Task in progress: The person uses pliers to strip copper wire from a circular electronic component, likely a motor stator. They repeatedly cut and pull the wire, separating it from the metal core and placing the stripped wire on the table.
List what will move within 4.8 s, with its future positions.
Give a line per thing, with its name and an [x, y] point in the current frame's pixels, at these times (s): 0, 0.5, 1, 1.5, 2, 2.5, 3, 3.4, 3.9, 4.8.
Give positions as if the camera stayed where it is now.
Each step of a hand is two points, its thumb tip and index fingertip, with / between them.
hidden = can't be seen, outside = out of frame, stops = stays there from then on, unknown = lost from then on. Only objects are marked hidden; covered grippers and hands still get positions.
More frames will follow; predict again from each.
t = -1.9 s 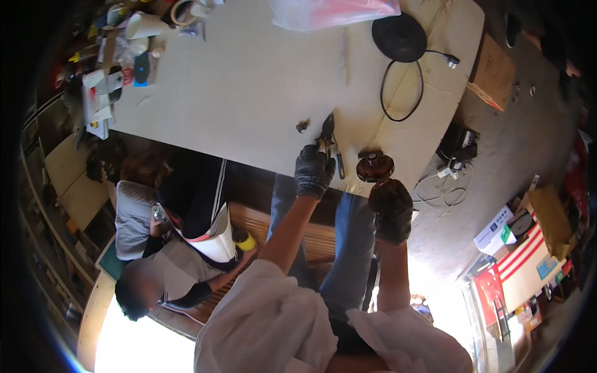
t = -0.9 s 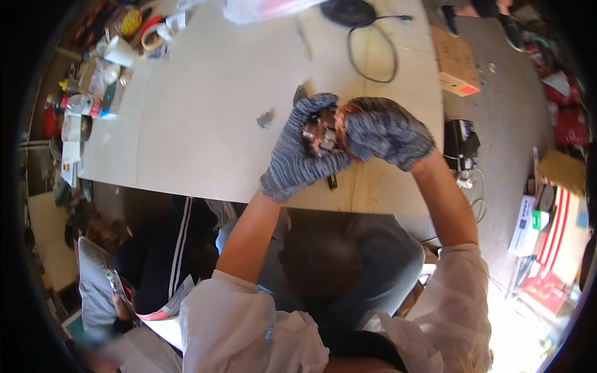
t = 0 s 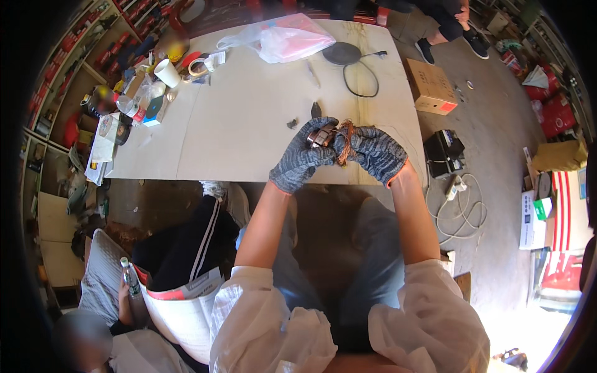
round motor stator with copper windings: [322, 137] [310, 125] [304, 124] [288, 126] [282, 131] [282, 133] [279, 134] [273, 123] [273, 122] [267, 121]
bundle of copper wire: [345, 142] [327, 120] [319, 121] [301, 117] [292, 121] [282, 116] stops
pliers with green and yellow handles: [316, 111] [316, 111] [316, 111] [316, 111] [316, 111] [321, 126] [316, 127] [312, 146] [307, 146] [302, 147]
left hand: [330, 153]/[335, 121] [318, 137]/[317, 116] [314, 135]/[307, 112] [293, 132]/[290, 118] [290, 138]/[285, 124] [289, 142]/[278, 125] [283, 145]/[273, 114] [275, 133]/[267, 101] [274, 137]/[267, 101] [270, 133]/[259, 99]
right hand: [351, 140]/[341, 134] [332, 131]/[326, 128] [322, 123]/[320, 126] [303, 124]/[304, 124] [295, 135]/[297, 129] [314, 137]/[334, 125] [311, 143]/[320, 151] [315, 154]/[307, 158] [312, 156]/[301, 164] [304, 167]/[301, 171]

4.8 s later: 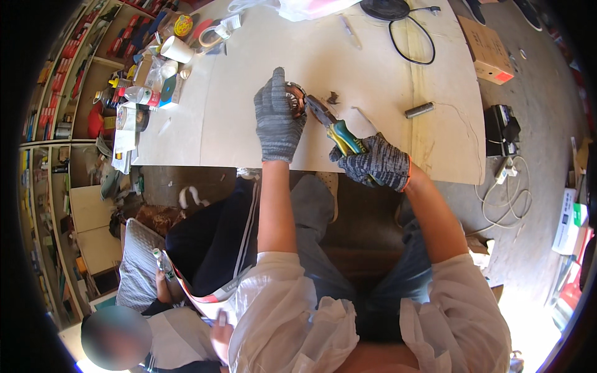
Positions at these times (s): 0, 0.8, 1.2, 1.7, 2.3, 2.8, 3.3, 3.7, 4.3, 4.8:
round motor stator with copper windings: [293, 100] [291, 102] [290, 101] [293, 102] [286, 107] [288, 110] [283, 115] stops
bundle of copper wire: [308, 101] [308, 101] [308, 101] [308, 101] [308, 101] [308, 101] [308, 101] [308, 101] [316, 100] [324, 103]
pliers with green and yellow handles: [340, 132] [333, 138] [332, 136] [330, 136] [325, 136] [369, 102] [375, 92] stops
left hand: [300, 111]/[280, 73] [293, 108]/[287, 77] [294, 106]/[286, 76] [304, 112]/[287, 83] [299, 120]/[279, 90] [306, 126]/[276, 92] [301, 130]/[269, 94] [292, 110]/[267, 89] [291, 87]/[320, 69] [332, 93]/[326, 65]
right hand: [342, 161]/[339, 162] [337, 169]/[327, 166] [337, 172]/[336, 173] [331, 165]/[333, 169] [335, 155]/[317, 157] [368, 129]/[384, 110] [376, 107]/[390, 100] [319, 112]/[338, 102] [341, 97]/[335, 98] [347, 104]/[348, 98]

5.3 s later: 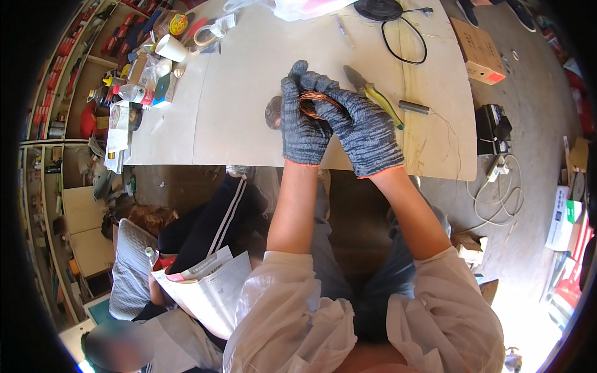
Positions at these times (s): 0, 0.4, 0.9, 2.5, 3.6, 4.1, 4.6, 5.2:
round motor stator with copper windings: [276, 112] [276, 112] [276, 112] [276, 112] [276, 112] [276, 112] [277, 102] [313, 86]
bundle of copper wire: [319, 104] [324, 112] [323, 114] [358, 110] [341, 95] [344, 103] [339, 110] hidden
left hand: [285, 83]/[304, 67] [294, 87]/[324, 69] [303, 78]/[319, 74] [343, 95]/[353, 79] [352, 97]/[354, 81] [303, 105]/[275, 75] [300, 118]/[272, 89] [347, 116]/[294, 61]
right hand: [325, 108]/[324, 90] [337, 101]/[334, 99] [327, 110]/[322, 94] [370, 82]/[354, 104] [341, 112]/[348, 97] [343, 114]/[361, 114] [357, 119]/[370, 99] [347, 107]/[344, 78]

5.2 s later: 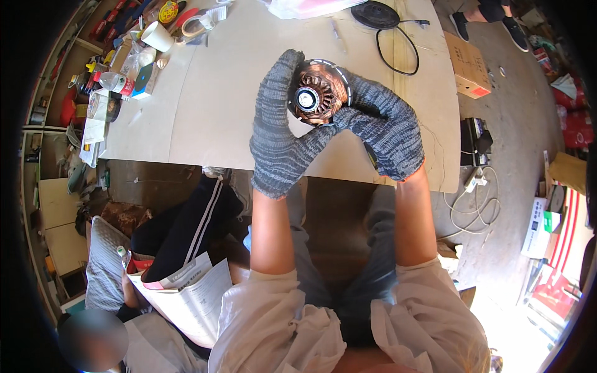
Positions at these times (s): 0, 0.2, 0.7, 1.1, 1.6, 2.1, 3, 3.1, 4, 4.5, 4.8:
round motor stator with copper windings: [318, 92] [321, 94] [317, 95] [316, 96] [316, 97] [290, 105] [269, 121] [272, 120] [279, 104] [295, 106] [304, 106]
left hand: [340, 124]/[293, 62] [347, 135]/[294, 64] [346, 140]/[294, 65] [348, 136]/[292, 66] [353, 133]/[296, 66] [341, 114]/[306, 67] [282, 144]/[308, 72] [276, 138]/[306, 73] [248, 107]/[297, 71] [271, 90]/[319, 83] [277, 86]/[329, 88]
right hand: [342, 115]/[341, 85] [345, 116]/[346, 81] [341, 115]/[344, 79] [345, 115]/[345, 80] [347, 117]/[346, 81] [340, 130]/[338, 89] [344, 134]/[342, 100] [345, 132]/[343, 98] [329, 146]/[334, 93] [325, 115]/[320, 81] [336, 112]/[329, 83]

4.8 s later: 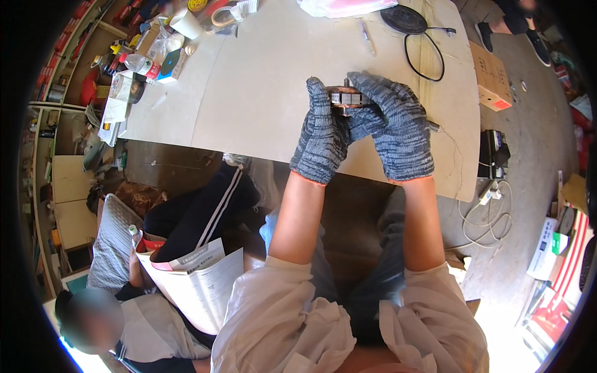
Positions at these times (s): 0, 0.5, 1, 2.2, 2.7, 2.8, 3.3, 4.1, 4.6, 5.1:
round motor stator with copper windings: [345, 97] [364, 91] [359, 87] [348, 87] [345, 86] [342, 84] [336, 84] [328, 81] [310, 76] [304, 76]
hook pick with black and yellow handle: hidden [394, 142] [394, 142] [394, 142] [394, 142] [394, 142] [394, 142] [409, 107] [381, 102] [357, 102]
left hand: [309, 80]/[358, 87] [331, 81]/[360, 91] [335, 91]/[345, 90] [359, 106]/[339, 74] [355, 104]/[336, 74] [352, 103]/[333, 72] [347, 98]/[328, 70] [340, 102]/[316, 66] [329, 93]/[300, 63] [322, 94]/[291, 65]
right hand: [364, 110]/[359, 81] [383, 96]/[385, 77] [389, 92]/[383, 73] [417, 102]/[420, 88] [422, 122]/[427, 120] [426, 115]/[428, 118] [407, 122]/[423, 117] [416, 119]/[413, 111] [402, 121]/[402, 100] [383, 121]/[382, 98]

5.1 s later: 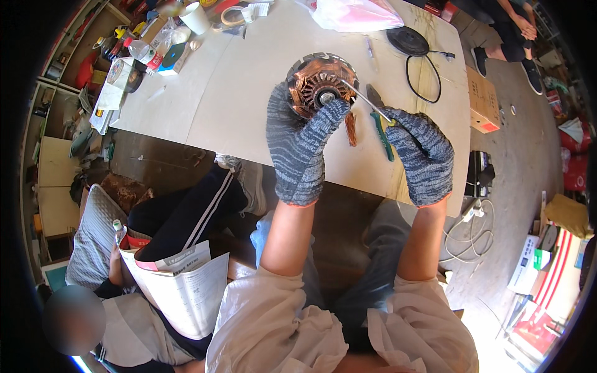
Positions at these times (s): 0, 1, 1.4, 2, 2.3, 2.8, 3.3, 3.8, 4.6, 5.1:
round motor stator with copper windings: [323, 87] [312, 83] [309, 84] [310, 84] [310, 84] [311, 87] [315, 93] [314, 102] [318, 115] [311, 116]
hook pick with black and yellow handle: [387, 118] [366, 122] [371, 121] [371, 121] [370, 121] [373, 115] [380, 121] [378, 128] [374, 138] [360, 141]
left hand: [340, 106]/[310, 74] [317, 94]/[304, 69] [319, 96]/[300, 71] [319, 95]/[303, 71] [318, 94]/[304, 72] [322, 97]/[306, 73] [332, 115]/[310, 79] [328, 120]/[311, 91] [328, 128]/[321, 105] [290, 90]/[313, 98]
right hand: [388, 137]/[391, 115] [363, 135]/[370, 117] [371, 133]/[374, 113] [371, 132]/[374, 111] [370, 132]/[373, 112] [381, 127]/[365, 121] [389, 136]/[371, 134] [386, 141]/[370, 137] [379, 156]/[362, 149] [365, 163]/[351, 159]

